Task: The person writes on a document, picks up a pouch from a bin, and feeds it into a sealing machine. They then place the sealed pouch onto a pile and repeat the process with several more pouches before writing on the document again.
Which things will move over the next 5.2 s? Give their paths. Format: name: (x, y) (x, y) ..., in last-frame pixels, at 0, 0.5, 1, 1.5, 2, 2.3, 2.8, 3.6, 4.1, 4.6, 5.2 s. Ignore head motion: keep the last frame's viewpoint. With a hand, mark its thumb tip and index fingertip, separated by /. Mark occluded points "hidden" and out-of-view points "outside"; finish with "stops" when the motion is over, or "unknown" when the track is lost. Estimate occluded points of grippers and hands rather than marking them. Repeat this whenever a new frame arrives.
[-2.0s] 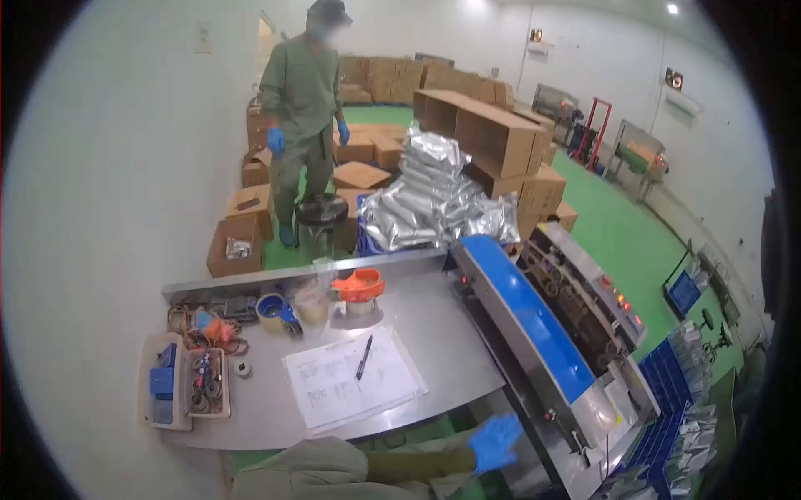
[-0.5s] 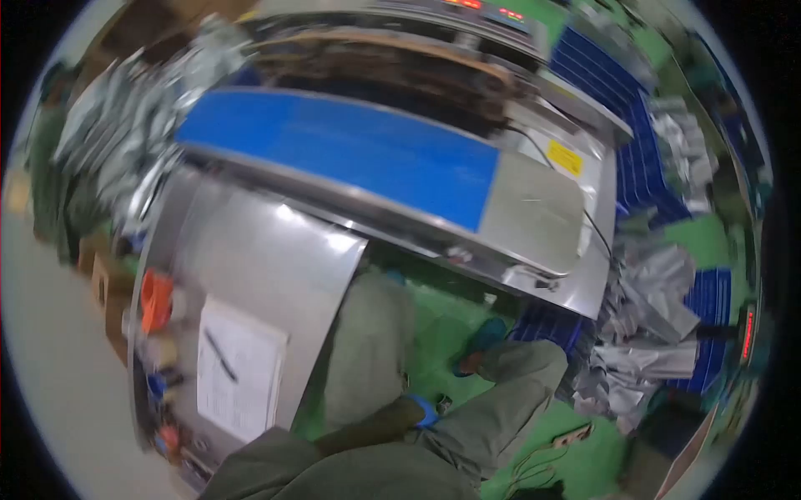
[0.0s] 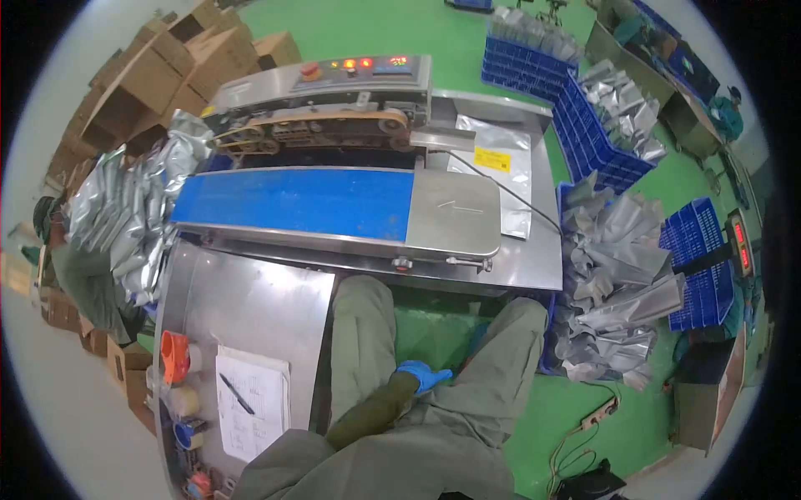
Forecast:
left hand: (452, 371)/(427, 376) (435, 365)/(446, 369) (474, 250)/(553, 266) (465, 193)/(507, 214) (498, 150)/(503, 154) (485, 127)/(513, 147) (458, 130)/(483, 149) (454, 150)/(472, 171) (476, 171)/(482, 189) (307, 227)/(387, 160) (353, 229)/(367, 257)
right hand: (516, 447)/(517, 450) (612, 427)/(608, 408) (674, 412)/(689, 321) (473, 379)/(492, 368) (488, 313)/(497, 306) (508, 318)/(526, 313) (471, 301)/(494, 288) (449, 280)/(453, 267) (429, 241)/(426, 237) (552, 327)/(571, 315) (662, 284)/(658, 295)

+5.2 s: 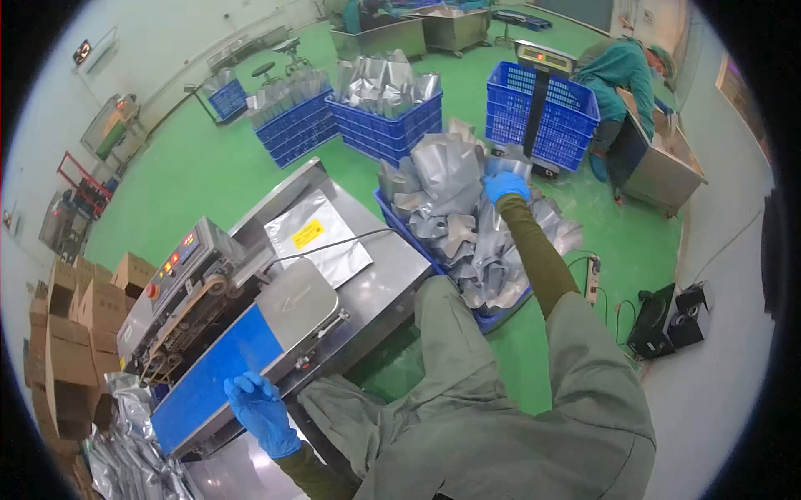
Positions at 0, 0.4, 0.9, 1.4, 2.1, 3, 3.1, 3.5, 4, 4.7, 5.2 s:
silver foil pouch: (498, 206) (462, 173) (240, 257) (249, 265) (281, 284) (203, 394) (203, 394) (172, 432) (154, 447) hidden hidden
left hand: (227, 382)/(246, 390) (227, 371)/(240, 377) (216, 283)/(216, 272) (213, 302)/(211, 294) (229, 280)/(245, 279) (194, 428)/(195, 440) (209, 435)/(214, 445) (178, 439)/(191, 448) (164, 457)/(169, 459) unknown
right hand: (491, 177)/(501, 185) (458, 154)/(475, 147) (254, 215)/(256, 204) (289, 224)/(289, 220) (296, 224)/(302, 239) (362, 297)/(372, 310) (387, 303)/(396, 315) (399, 347)/(413, 351) (394, 352)/(407, 354) (398, 363)/(408, 351) unknown

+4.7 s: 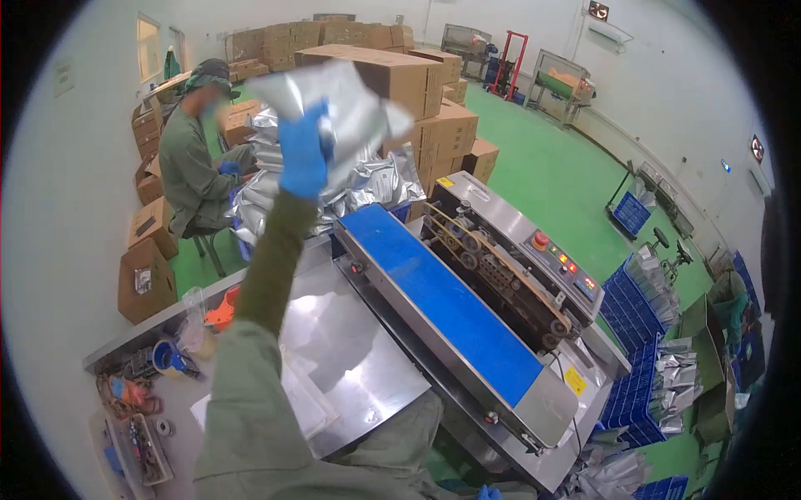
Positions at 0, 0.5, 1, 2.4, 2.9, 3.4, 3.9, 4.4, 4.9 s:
silver foil pouch: (335, 112) hidden hidden (291, 111) stops
silver foil pouch: hidden hidden hidden outside (640, 465) (615, 378) (618, 385) (609, 393) (577, 406)

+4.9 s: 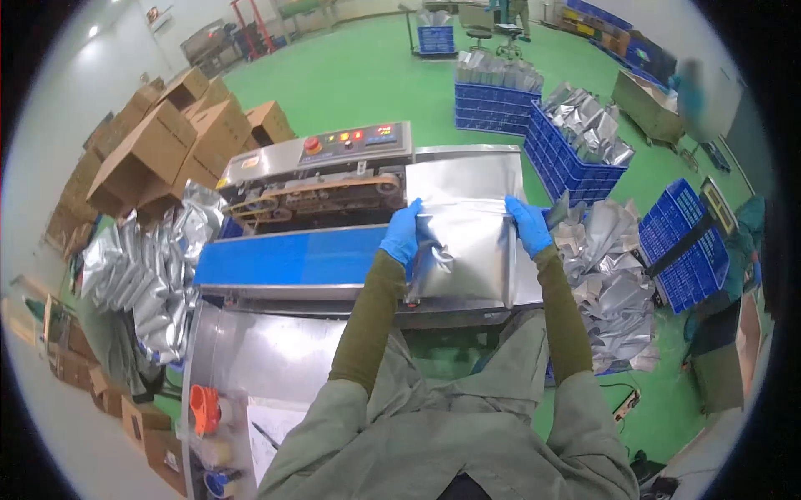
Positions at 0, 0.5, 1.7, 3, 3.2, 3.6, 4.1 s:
silver foil pouch: (463, 231) (428, 240) (253, 254) (184, 226) (185, 230) (176, 227) (176, 227)
left hand: (417, 200)/(428, 208) (375, 201)/(382, 215) (228, 283)/(229, 278) (189, 243)/(178, 244) (184, 250)/(170, 248) (246, 300)/(248, 290) (291, 308)/(291, 316)
right hand: (509, 201)/(500, 205) (462, 208)/(459, 218) (489, 342)/(484, 344) (479, 347)/(479, 352) (479, 347)/(480, 352) (568, 322)/(569, 329) (631, 282)/(635, 289)

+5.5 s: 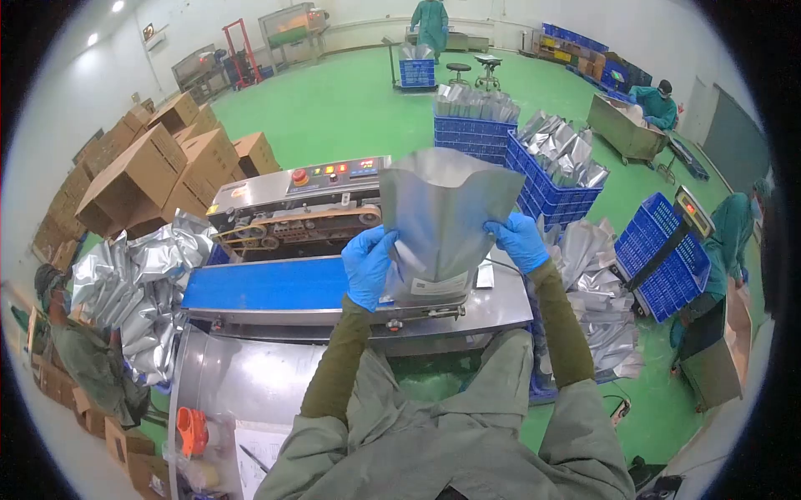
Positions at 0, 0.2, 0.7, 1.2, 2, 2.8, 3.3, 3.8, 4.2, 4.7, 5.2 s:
silver foil pouch with white label: (444, 225) (446, 223) (434, 271) (412, 274) (278, 289) (200, 295) (163, 357) (164, 368) stops
silver foil pouch with white label: hidden hidden hidden hidden hidden hidden hidden hidden (591, 339) (604, 337) (537, 221)
left hand: (389, 235)/(389, 228) (410, 227)/(409, 216) (390, 237)/(404, 243) (363, 238)/(378, 247) (268, 317)/(267, 310) (193, 321)/(194, 320) (179, 391)/(174, 386) (216, 370)/(222, 362) (227, 354)/(231, 355) (257, 336)/(259, 347) (445, 232)/(443, 205)
right hand: (487, 225)/(491, 227) (480, 227)/(479, 223) (480, 233)/(474, 236) (448, 230)/(445, 245) (467, 359)/(472, 370) (461, 362)/(466, 371) (458, 366)/(463, 375) (462, 365)/(463, 373) (588, 332)/(591, 340) (607, 318)/(608, 323) (589, 186)/(593, 198)

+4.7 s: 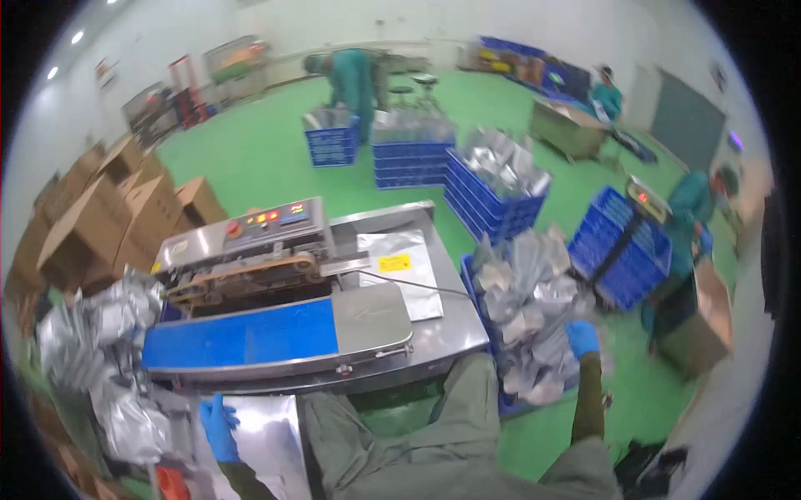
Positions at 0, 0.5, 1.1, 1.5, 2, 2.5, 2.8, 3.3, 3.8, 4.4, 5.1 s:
silver foil pouch with white label: (569, 344) (475, 251) (396, 262) (387, 268) (389, 308) (332, 321) (279, 328) (209, 337) (168, 338) (89, 367) (152, 440)
left hand: (217, 395)/(221, 405) (375, 281)/(371, 252) (364, 282)/(354, 279) (353, 272)/(355, 274) (340, 286)/(347, 289) (281, 290)/(292, 302) (229, 321)/(227, 319) (177, 313)/(186, 317) (137, 331)/(138, 329) (72, 385)/(80, 383) outside
right hand: (569, 325)/(571, 329) (524, 210)/(530, 221) (430, 271)/(430, 270) (425, 253)/(422, 258) (418, 266)/(415, 280) (360, 279)/(357, 286) (405, 319)/(394, 332) (460, 368)/(453, 379) (442, 385)/(437, 394) (435, 381)/(428, 390) (340, 410)/(352, 417)

